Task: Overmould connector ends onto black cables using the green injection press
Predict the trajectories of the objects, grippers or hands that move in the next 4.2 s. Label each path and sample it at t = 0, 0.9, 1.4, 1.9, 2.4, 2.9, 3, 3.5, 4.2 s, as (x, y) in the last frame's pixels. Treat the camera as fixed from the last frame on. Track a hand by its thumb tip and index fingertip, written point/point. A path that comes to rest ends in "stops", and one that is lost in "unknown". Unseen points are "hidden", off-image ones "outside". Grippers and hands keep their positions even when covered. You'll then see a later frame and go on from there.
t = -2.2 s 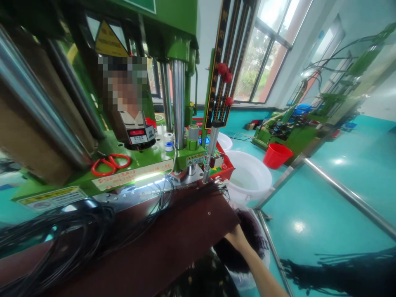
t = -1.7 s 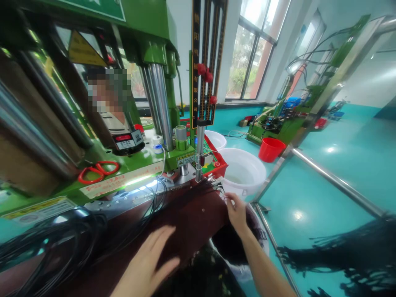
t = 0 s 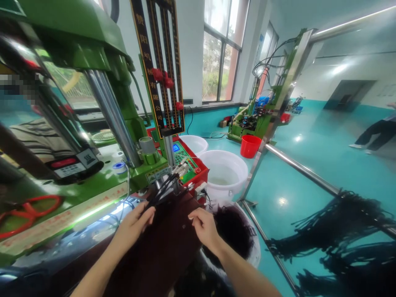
bunch of black cables with metal connectors: (162, 193) outside (165, 271) (165, 262) (164, 265) (153, 250) (152, 251) (155, 253) (161, 254)
metal connector jig bar: hidden hidden hidden hidden hidden (143, 201) (142, 201) (158, 214) (158, 213)
right hand: (197, 216)/(188, 219) outside (138, 254)/(123, 255) (140, 242)/(137, 247) (127, 253)/(124, 255) (158, 204)/(153, 204) (161, 206)/(155, 206) (172, 224)/(170, 228) (170, 224)/(166, 221)

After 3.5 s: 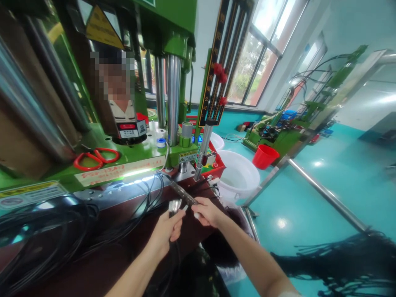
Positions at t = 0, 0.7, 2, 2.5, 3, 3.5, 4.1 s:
bunch of black cables with metal connectors: (174, 224) (178, 227) (168, 231) (172, 234) (168, 234) (171, 236) (173, 234)
metal connector jig bar: (182, 192) (183, 191) (182, 193) (175, 198) (177, 196) (175, 198) (174, 200)
left hand: (186, 209)/(181, 215) (189, 209)/(185, 218) (174, 204)/(171, 214) (182, 209)/(177, 218) (171, 203)/(168, 214) (175, 204)/(170, 214) (168, 206)/(168, 216)
right hand: (193, 205)/(189, 207) (193, 204)/(187, 200) (194, 204)/(188, 199) (192, 209)/(185, 204) stops

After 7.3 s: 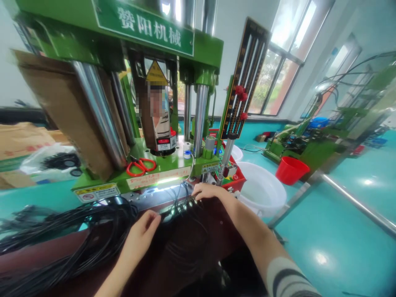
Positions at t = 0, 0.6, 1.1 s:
metal connector jig bar: (177, 206) (182, 199) (182, 200)
left hand: (161, 217)/(158, 223) (167, 203)/(165, 208) (168, 205)/(165, 211)
right hand: (196, 200)/(192, 200) (199, 190)/(195, 191) (199, 191)/(194, 192)

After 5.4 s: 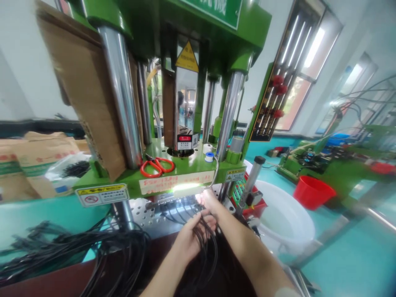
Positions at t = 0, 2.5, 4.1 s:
bunch of black cables with metal connectors: hidden (201, 264) (203, 237)
metal connector jig bar: hidden (196, 234) (191, 205)
metal connector jig bar: (176, 202) (199, 226) (199, 226)
left hand: (203, 213)/(207, 211) outside (234, 253)/(233, 249)
right hand: (199, 182)/(196, 188) (226, 225)/(218, 224) (223, 205)/(217, 202)

